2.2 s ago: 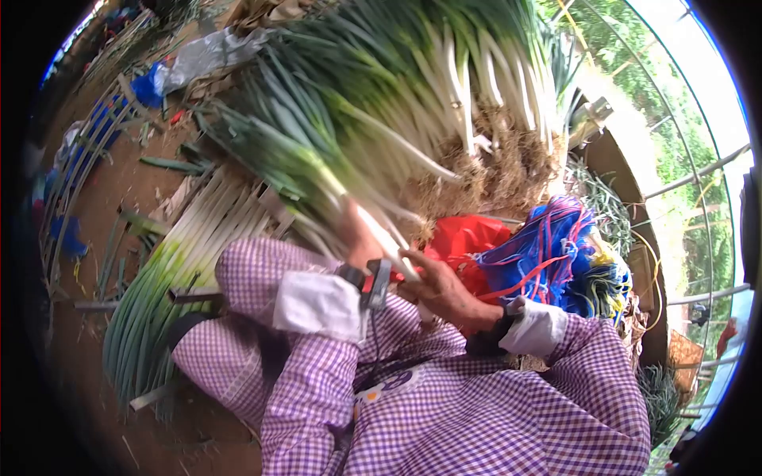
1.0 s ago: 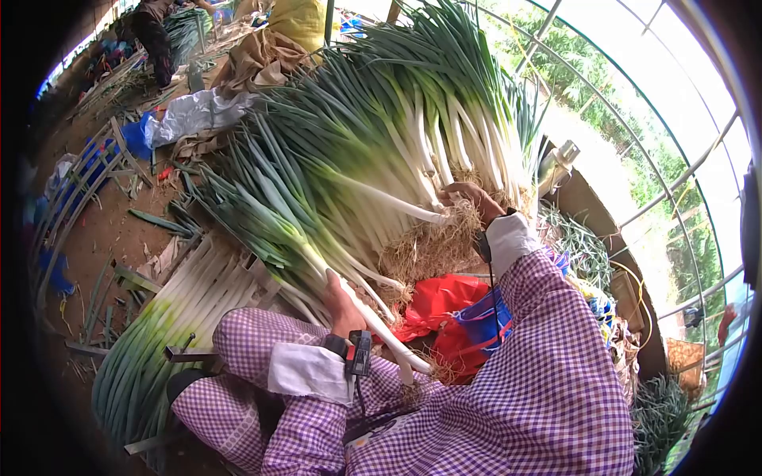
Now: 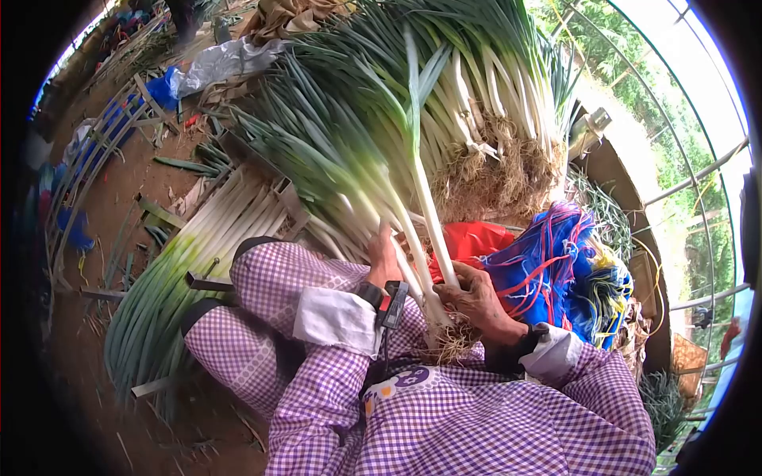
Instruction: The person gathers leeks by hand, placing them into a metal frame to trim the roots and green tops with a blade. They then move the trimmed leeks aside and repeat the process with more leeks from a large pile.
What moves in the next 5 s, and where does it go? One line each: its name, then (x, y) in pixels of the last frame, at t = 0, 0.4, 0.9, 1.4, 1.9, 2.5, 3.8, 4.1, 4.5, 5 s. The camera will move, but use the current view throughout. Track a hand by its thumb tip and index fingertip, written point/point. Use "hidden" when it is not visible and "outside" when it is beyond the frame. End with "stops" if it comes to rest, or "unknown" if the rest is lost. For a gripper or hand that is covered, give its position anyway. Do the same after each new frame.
small bunch of leeks: (357, 205) (366, 218) (370, 212) (369, 209) (367, 210) (372, 208) (362, 204) (361, 205) (365, 202) (376, 207)
pair of leeks: (414, 161) (390, 202) (397, 203) (397, 195) (394, 171) (381, 196) (374, 196) (381, 193) (388, 186) (394, 177)
left hand: (382, 215)/(401, 225) (392, 227)/(410, 236) (393, 221)/(411, 232) (390, 218)/(406, 228) (383, 219)/(408, 233) (385, 221)/(411, 233) (385, 219)/(408, 227) (398, 208)/(415, 215) (401, 210)/(408, 210) (406, 220)/(403, 222)
right hand: (438, 287)/(438, 266) (442, 311)/(444, 286) (441, 301)/(449, 282) (444, 293)/(450, 280) (458, 290)/(461, 265) (446, 289)/(447, 270) (428, 302)/(430, 272) (444, 297)/(439, 276) (450, 276)/(444, 270) (450, 262)/(449, 258)

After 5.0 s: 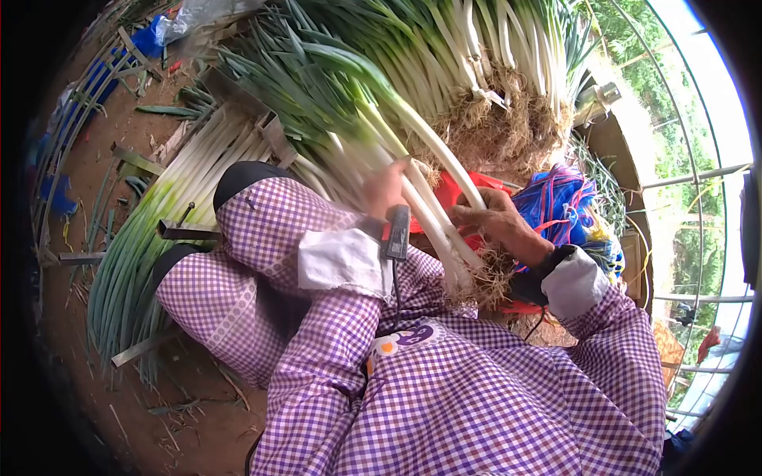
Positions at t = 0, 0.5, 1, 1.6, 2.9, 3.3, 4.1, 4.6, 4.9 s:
small bunch of leeks: (371, 145) (371, 147) (369, 149) (364, 147) (363, 143) (368, 141) (377, 157) (351, 99) (94, 115)
pair of leeks: (398, 107) (389, 123) (390, 127) (390, 107) (376, 115) (376, 115) (376, 115) hidden hidden
left hand: (403, 161)/(399, 164) (402, 164)/(393, 165) (405, 159)/(393, 165) (399, 158)/(393, 163) (378, 166)/(403, 168) (374, 165)/(403, 171) (398, 139)/(397, 149) (300, 47)/(302, 44) unknown
right hand: (455, 210)/(452, 206) (438, 223)/(440, 233) (438, 218)/(435, 223) (438, 194)/(437, 188) (414, 222)/(411, 208) (418, 216)/(416, 213) (481, 295)/(477, 255) (493, 245)/(489, 203) (332, 98)/(320, 70)

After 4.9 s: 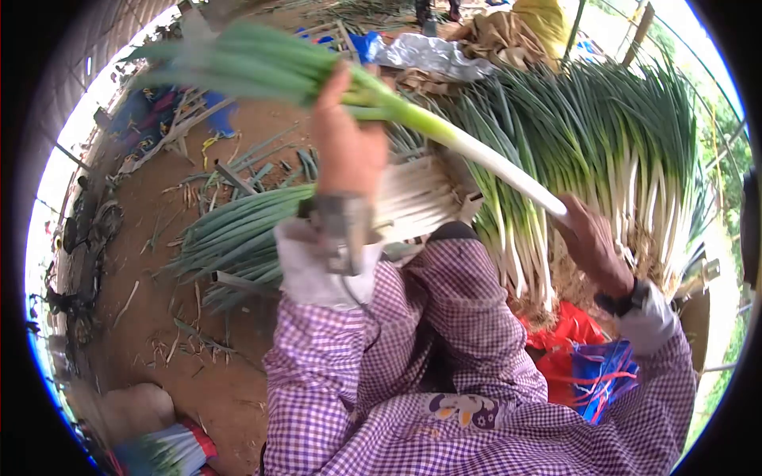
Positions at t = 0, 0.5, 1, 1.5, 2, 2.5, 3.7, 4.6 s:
small bunch of leeks: (411, 117) (285, 178) (325, 182) (327, 179) (339, 178) (349, 178) (349, 178) hidden
handful of leeks: hidden hidden hidden hidden hidden hidden (524, 213) (521, 236)
left hand: (344, 63)/(341, 62) (240, 178)/(246, 180) (300, 174)/(304, 185) (320, 180)/(313, 164) (322, 186)/(316, 172) (321, 185)/(315, 174) (392, 156)/(385, 130) (539, 260)/(543, 269)
right hand: (556, 222)/(558, 201) (387, 156)/(383, 152) (416, 161)/(412, 160) (416, 165)/(412, 162) (396, 162)/(391, 151) (393, 166)/(393, 151) (542, 286)/(545, 281) (557, 329)/(557, 318)

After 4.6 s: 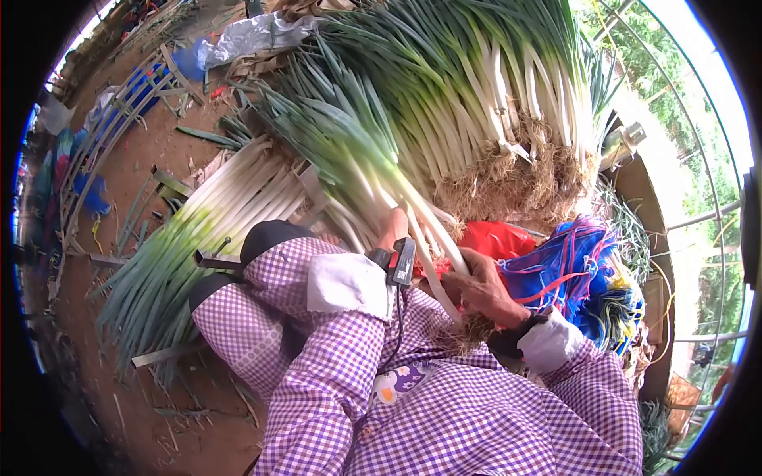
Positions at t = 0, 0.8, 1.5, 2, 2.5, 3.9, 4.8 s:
handful of leeks: (387, 178) (398, 179) (391, 170) (399, 178) (407, 197) (83, 210) (170, 223)
left hand: (406, 201)/(416, 208) (400, 186)/(428, 190) (394, 183)/(414, 184) (401, 185)/(422, 189) (393, 163)/(412, 168) unknown
right hand: (446, 278)/(444, 263) (446, 274)/(442, 265) (442, 277)/(435, 270) (446, 290)/(443, 276) (477, 322)/(480, 298) (177, 155)/(167, 140) (234, 156)/(227, 151)

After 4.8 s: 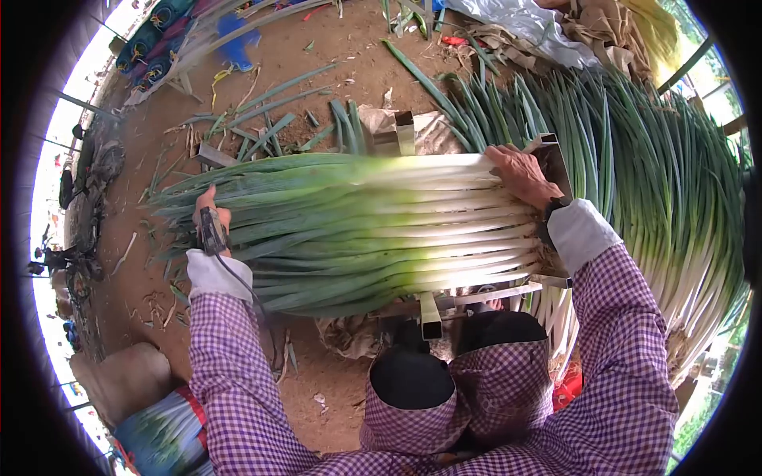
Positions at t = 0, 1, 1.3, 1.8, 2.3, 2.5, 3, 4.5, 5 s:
handful of leeks: (351, 170) (387, 171) (393, 171) (398, 175) (398, 175) (398, 175) (398, 175) hidden hidden
thick bunch of leeks: hidden hidden hidden hidden (550, 260) (550, 260) (550, 260) (558, 245) (564, 245)
left hand: (211, 181)/(215, 189) (368, 182)/(358, 153) (367, 185)/(359, 149) (373, 187)/(373, 153) (372, 182)/(367, 156) (372, 181)/(369, 156) (361, 186)/(366, 150) (597, 360)/(603, 316) (599, 365)/(608, 322)
right hand: (495, 172)/(492, 158) (496, 168)/(487, 153) (474, 171)/(470, 143) (464, 174)/(460, 153) (631, 241)/(634, 224) (619, 326)/(620, 323) (582, 350)/(588, 342) (553, 337)/(573, 332) (574, 336)/(580, 325)

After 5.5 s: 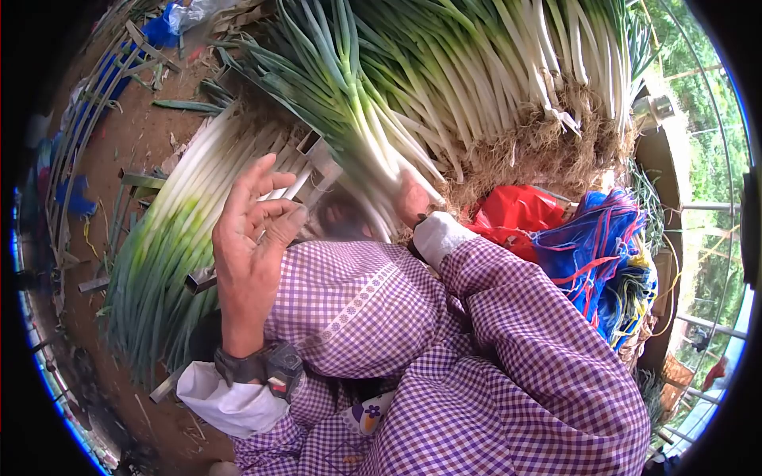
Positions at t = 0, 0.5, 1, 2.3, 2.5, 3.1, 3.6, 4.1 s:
thick bunch of leeks: (363, 117) (361, 116) (377, 99) (372, 118) (370, 114) (371, 121) (375, 112) (404, 150)
left hand: (300, 211)/(274, 158) (301, 214)/(276, 160) (315, 216)/(288, 162) (319, 217)/(299, 164) (318, 217)/(295, 167) (316, 218)/(294, 170) (303, 209)/(284, 163) (423, 166)/(437, 176)
right hand: (400, 189)/(402, 174) (399, 192)/(400, 178) (425, 161)/(430, 144) (425, 177)/(430, 162) (420, 183)/(423, 166) (417, 193)/(422, 172) (438, 185)/(439, 169) (513, 280)/(500, 245)

